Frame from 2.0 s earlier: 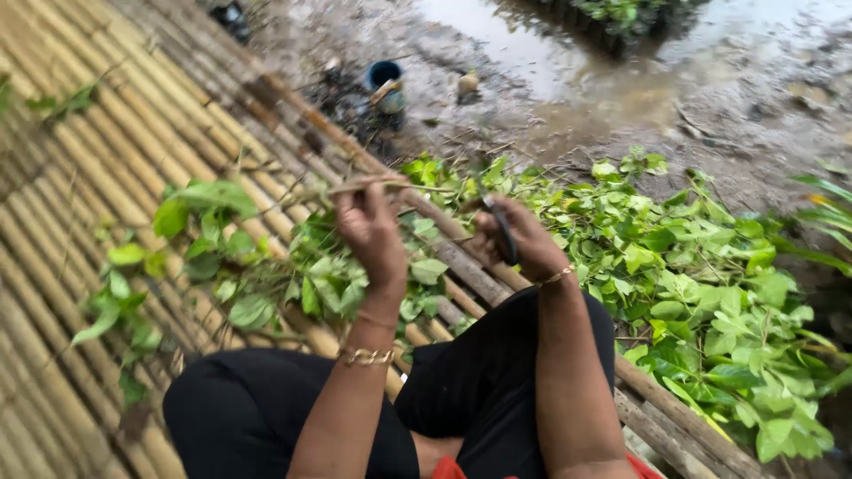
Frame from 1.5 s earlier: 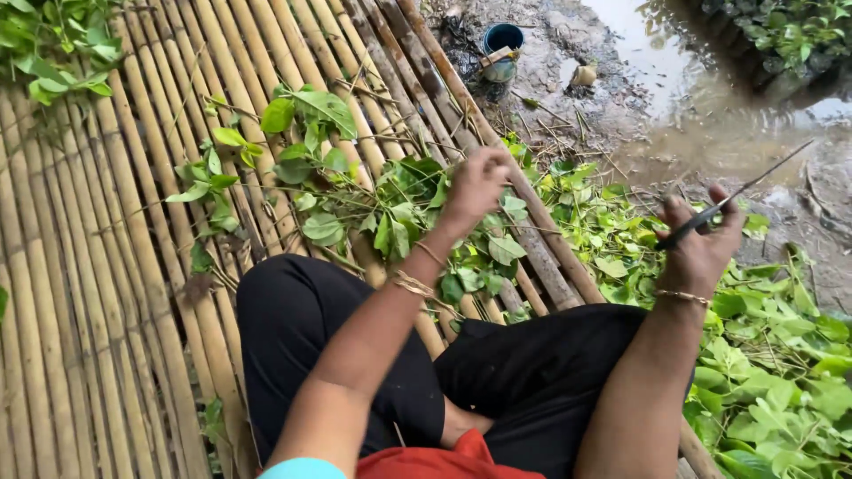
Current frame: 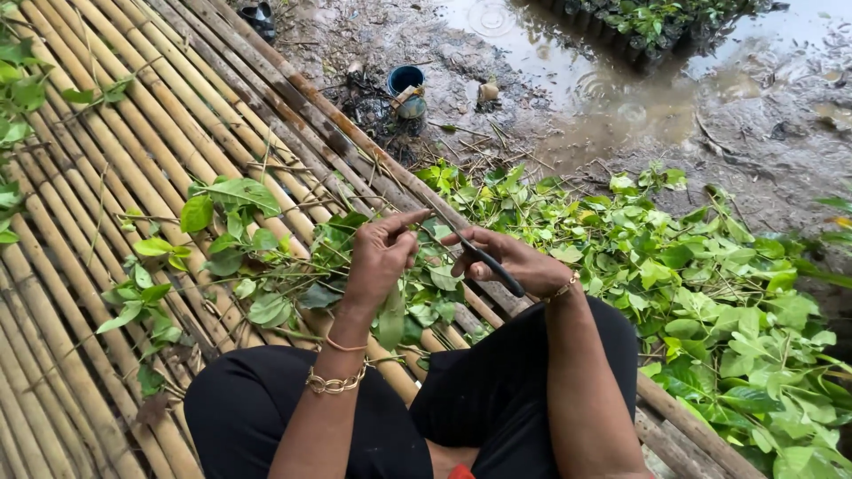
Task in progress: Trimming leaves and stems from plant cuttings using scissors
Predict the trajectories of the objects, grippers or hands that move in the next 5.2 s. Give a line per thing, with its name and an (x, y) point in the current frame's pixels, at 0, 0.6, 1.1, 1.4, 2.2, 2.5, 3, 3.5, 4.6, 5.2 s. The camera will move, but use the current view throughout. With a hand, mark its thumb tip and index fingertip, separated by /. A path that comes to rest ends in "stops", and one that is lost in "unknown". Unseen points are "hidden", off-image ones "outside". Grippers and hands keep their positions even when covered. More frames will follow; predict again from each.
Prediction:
black-handled scissors: (463, 241) (508, 198) (666, 178) (598, 161) (476, 233) (477, 230) (490, 220) (572, 181) (479, 215) (503, 204)
leafy plant cutting: (403, 246) (461, 226) (583, 177) hidden hidden hidden hidden hidden hidden hidden
leafy plant cutting: hidden hidden (246, 252) (273, 242) (308, 159) (444, 199) (460, 183) (476, 183) (386, 192) (459, 211)
left hand: (415, 237)/(427, 212) (454, 234)/(467, 227) (317, 210)/(320, 214) (329, 244)/(316, 252) (356, 217)/(368, 214) (391, 216)/(403, 212) (421, 212)/(429, 211) (464, 161)/(460, 161) (395, 186)/(389, 187) (466, 197)/(462, 193)
right hand: (465, 272)/(445, 247) (475, 226)/(485, 187) (684, 162)/(687, 155) (560, 167)/(597, 143) (462, 251)/(456, 213) (470, 256)/(459, 226) (476, 240)/(470, 212) (556, 183)/(551, 169) (483, 234)/(465, 227) (481, 238)/(484, 198)

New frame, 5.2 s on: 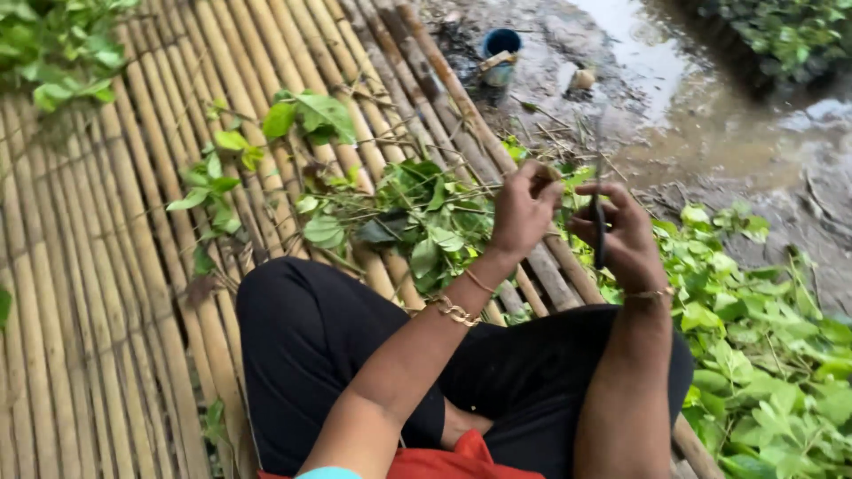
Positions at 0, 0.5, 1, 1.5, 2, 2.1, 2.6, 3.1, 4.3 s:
black-handled scissors: (598, 200) (726, 195) (703, 185) (652, 199) (649, 188) (648, 192) (573, 218) (589, 214) (626, 191)
long leafy plant cutting: (206, 189) (206, 189) (277, 177) (407, 134) (445, 166) (454, 140) (569, 169) (592, 177) (526, 149)
left hand: (561, 182)/(557, 176) (345, 173)/(344, 173) (338, 186)/(344, 183) (406, 201)/(413, 195) (403, 202)/(415, 202) (405, 183)/(418, 179) (465, 205)/(477, 203) (481, 210)/(494, 210) (461, 144)/(460, 144)
right hand: (563, 227)/(578, 188) (688, 184)/(723, 182) (662, 182)/(695, 173) (614, 196)/(647, 180) (608, 196)/(642, 176) (609, 196)/(641, 176) (561, 242)/(553, 212) (571, 227)/(568, 197) (617, 213)/(599, 188)

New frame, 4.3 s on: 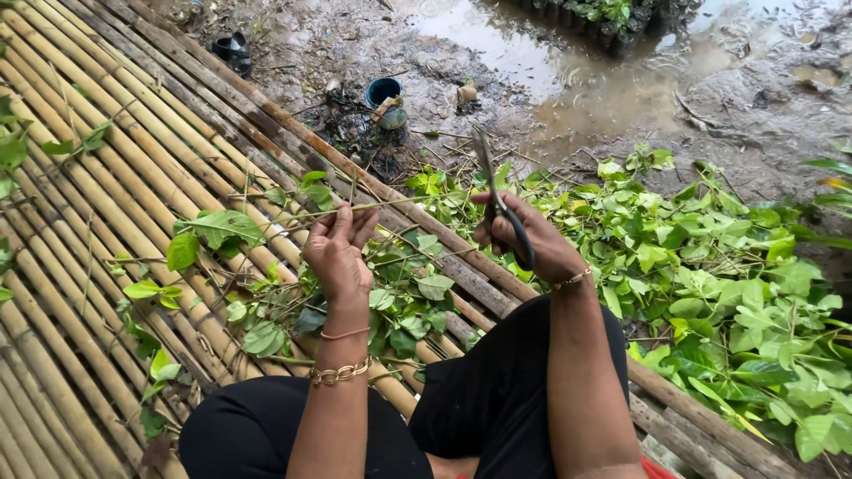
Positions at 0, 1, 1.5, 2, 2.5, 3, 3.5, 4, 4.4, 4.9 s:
black-handled scissors: (494, 197) (495, 183) (562, 165) (477, 235) (477, 228) (496, 205) (448, 246) (444, 248) (476, 244) (485, 235)
long leafy plant cutting: (366, 208) (454, 236) (457, 248) (430, 185) (451, 191) (391, 210) (345, 220) (379, 233) (335, 239) hidden
small leafy sprig: (304, 194) (304, 194) (304, 194) (304, 194) (304, 194) (304, 194) (304, 194) (304, 194) (304, 194) (288, 210)
left hand: (341, 209)/(342, 208) (454, 238)/(464, 241) (426, 259)/(432, 256) (397, 228)/(408, 228) (422, 227)/(431, 228) (391, 206)/(391, 204) (351, 216)/(345, 217) (397, 222)/(390, 221) (348, 232)/(343, 231) (231, 231)/(227, 234)
right hand: (491, 221)/(476, 201) (467, 211)/(476, 176) (519, 176)/(542, 155) (464, 257)/(458, 237) (469, 253)/(464, 236) (485, 227)/(477, 206) (455, 274)/(438, 253) (447, 272)/(429, 254) (462, 265)/(458, 240) (478, 263)/(483, 241)

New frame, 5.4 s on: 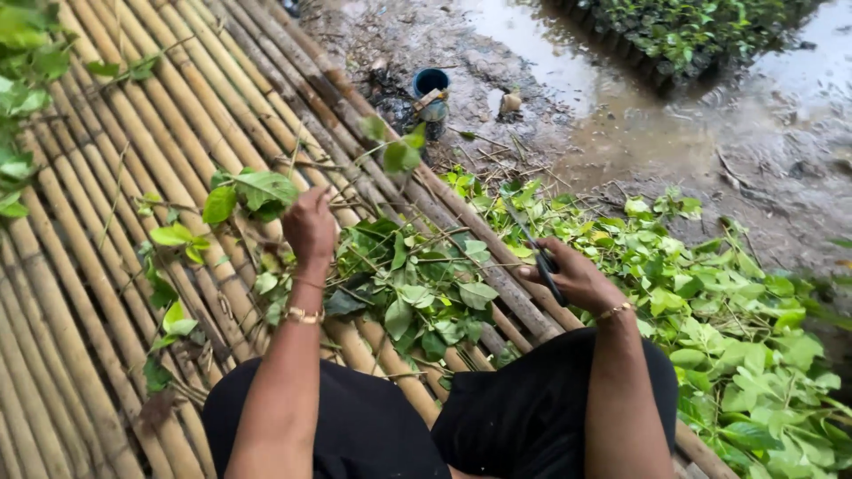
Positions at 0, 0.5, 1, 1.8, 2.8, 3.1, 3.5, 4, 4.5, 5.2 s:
black-handled scissors: (535, 249) (538, 251) (549, 239) (549, 251) (554, 231) (651, 220) (665, 204) (620, 208) (564, 226) (556, 221)
small leafy sprig: (359, 160) (508, 190) (517, 184) (415, 189) (503, 227) hidden hidden hidden hidden hidden
thin plant cutting: hidden hidden hidden hidden hidden hidden (349, 245) (299, 243) (384, 217) (398, 203)
left hand: (323, 198)/(329, 193) (470, 227)/(475, 219) (477, 218)/(485, 211) (427, 198)/(429, 192) (509, 232)/(507, 230) (457, 220)/(457, 205) (363, 255)/(369, 250) (259, 267)/(260, 267) (420, 258)/(420, 254) (404, 204)/(407, 199)
right hand: (521, 277)/(526, 249) (522, 279)/(514, 239) (534, 269)/(529, 233) (550, 279)/(525, 260) (530, 265)/(537, 225) (627, 200)/(664, 195) (623, 207)/(661, 191) (583, 213)/(612, 194) (529, 251)/(541, 210) (522, 245)/(533, 209)

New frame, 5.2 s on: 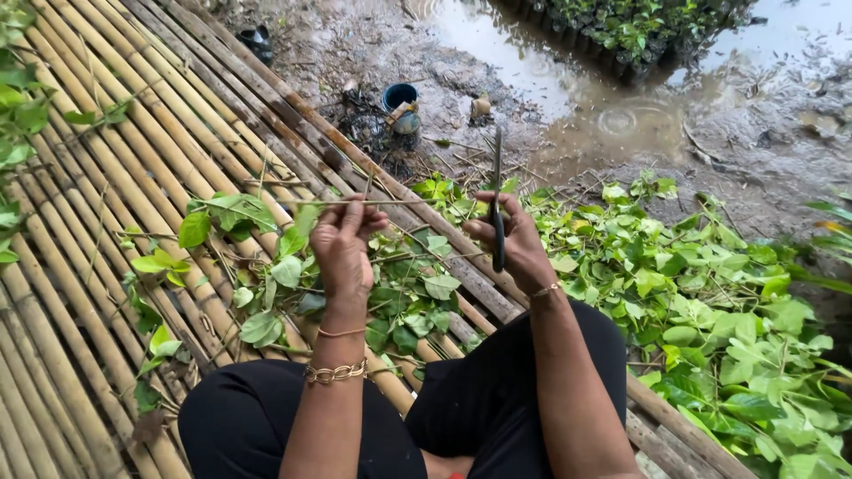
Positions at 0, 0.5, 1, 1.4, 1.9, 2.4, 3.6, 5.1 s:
black-handled scissors: (497, 202) (449, 239) (454, 237) (451, 238) (470, 223) (496, 233) (484, 221) (407, 272)
thin plant cutting: (349, 202) (363, 211) (373, 212) (371, 214) (377, 210) (447, 222) hidden hidden
long bare stem: hidden hidden hidden hidden hidden hidden (315, 228) (354, 260)
left hand: (354, 202)/(357, 198) (365, 208)/(372, 206) (376, 212)/(383, 209) (377, 213)/(383, 211) (364, 202)/(370, 200) (451, 222)/(452, 214) (289, 232)/(290, 227) (370, 255)/(367, 253)
right hand: (467, 227)/(478, 195) (458, 263)/(436, 247) (464, 254)/(440, 242) (458, 258)/(437, 243) (459, 235)/(459, 229) (475, 245)/(474, 210) (479, 248)/(465, 225) (414, 288)/(406, 287)

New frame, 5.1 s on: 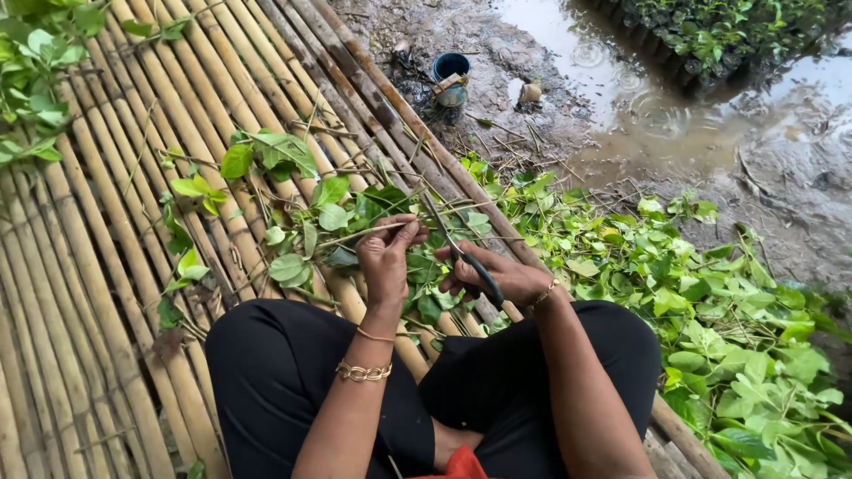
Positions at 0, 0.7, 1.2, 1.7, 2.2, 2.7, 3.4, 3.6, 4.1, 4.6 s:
black-handled scissors: (451, 246) (420, 273) (579, 180) (568, 176) (542, 187) (476, 238) (477, 232) (504, 213) (498, 221) (641, 179)
long bare stem: (399, 224) (361, 248) (449, 235) (434, 234) (394, 225) (364, 221) (375, 220) (425, 221) (467, 224) hidden
left hand: (416, 222)/(414, 219) (376, 245)/(373, 241) (452, 230)/(452, 230) (421, 229)/(420, 236) (396, 219)/(393, 225) (374, 212)/(374, 210) (394, 211)/(394, 210) (426, 219)/(426, 220) (480, 223)/(469, 212) (380, 220)/(382, 209)
right hand: (458, 263)/(445, 261) (412, 286)/(420, 284) (559, 179)/(560, 174) (546, 183)/(550, 172) (535, 199)/(524, 184) (484, 260)/(465, 248) (484, 248)/(475, 248) (484, 229)/(493, 190) (488, 224)/(495, 206) (601, 188)/(635, 167)

